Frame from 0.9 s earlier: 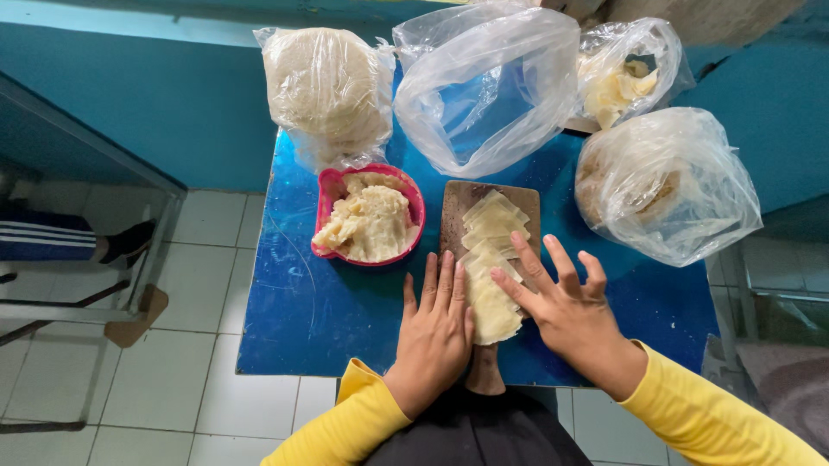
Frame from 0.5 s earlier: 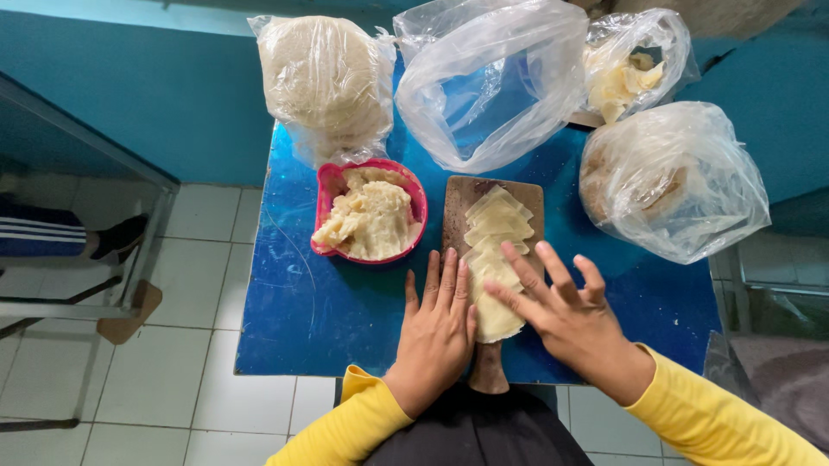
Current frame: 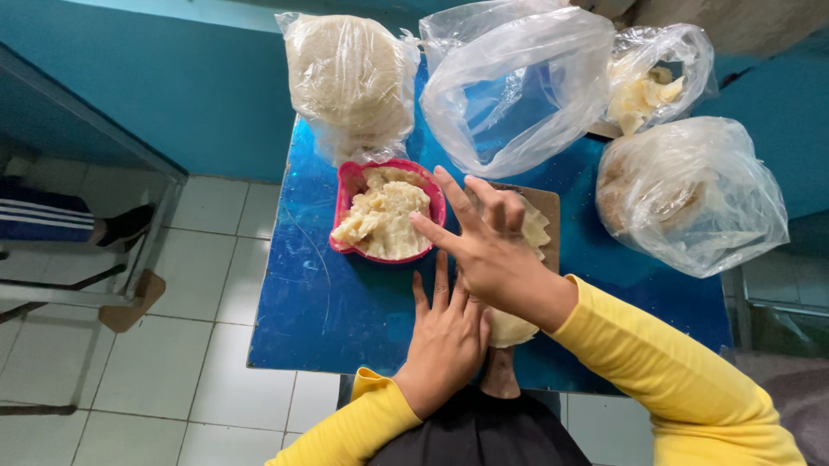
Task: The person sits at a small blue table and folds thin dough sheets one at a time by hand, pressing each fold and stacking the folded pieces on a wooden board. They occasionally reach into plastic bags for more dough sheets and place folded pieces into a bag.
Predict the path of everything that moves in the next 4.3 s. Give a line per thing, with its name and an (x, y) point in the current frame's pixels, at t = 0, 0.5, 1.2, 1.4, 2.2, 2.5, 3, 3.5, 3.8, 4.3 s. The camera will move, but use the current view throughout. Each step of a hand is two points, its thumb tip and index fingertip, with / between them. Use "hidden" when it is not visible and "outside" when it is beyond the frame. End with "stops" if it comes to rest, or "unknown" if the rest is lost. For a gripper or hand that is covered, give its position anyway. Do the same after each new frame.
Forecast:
overlapping thin dough sheets: (510, 317) (510, 317) (510, 317) (510, 317) (510, 317) (510, 317) (507, 291) stops
right hand: (454, 249)/(415, 223) (460, 261)/(427, 254) (546, 327)/(507, 300) (556, 335)/(526, 310) (548, 296)/(504, 270) (553, 307)/(506, 285) (552, 314)/(509, 295) (540, 281)/(510, 252) (551, 280)/(547, 262) (530, 266)/(501, 239)

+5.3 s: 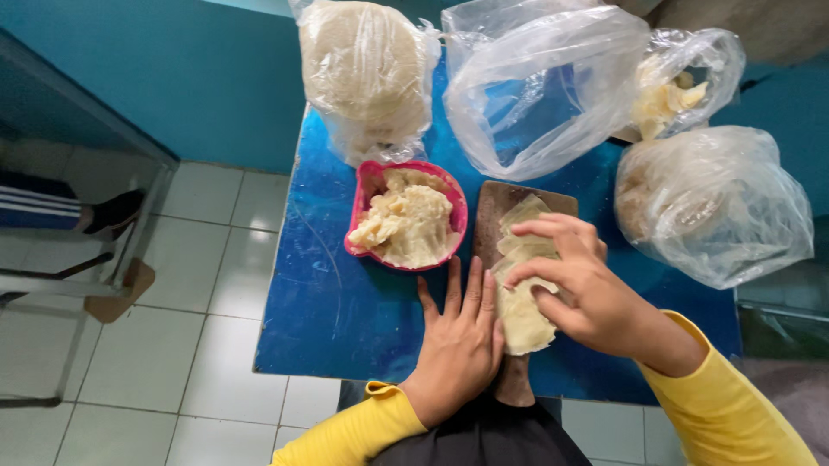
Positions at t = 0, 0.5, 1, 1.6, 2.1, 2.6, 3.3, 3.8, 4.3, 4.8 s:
overlapping thin dough sheets: (523, 296) (519, 298) (518, 297) (518, 300) (517, 297) (524, 298) (507, 294) (506, 300) (511, 299) (514, 279)
left hand: (499, 323)/(487, 273) (495, 324)/(482, 273) (493, 322)/(482, 271) (493, 322)/(482, 271) (492, 322)/(482, 271) (517, 262)/(514, 233) (488, 331)/(481, 271) (485, 318)/(479, 297) (486, 279)/(484, 274) (471, 275)/(489, 232)
right hand: (539, 296)/(509, 286) (578, 328)/(534, 319) (552, 322)/(507, 304) (547, 273)/(511, 246) (571, 259)/(536, 227) (572, 250)/(543, 211) (542, 338)/(514, 309) (530, 286)/(537, 259) (529, 278)/(541, 247) (589, 269)/(598, 250)

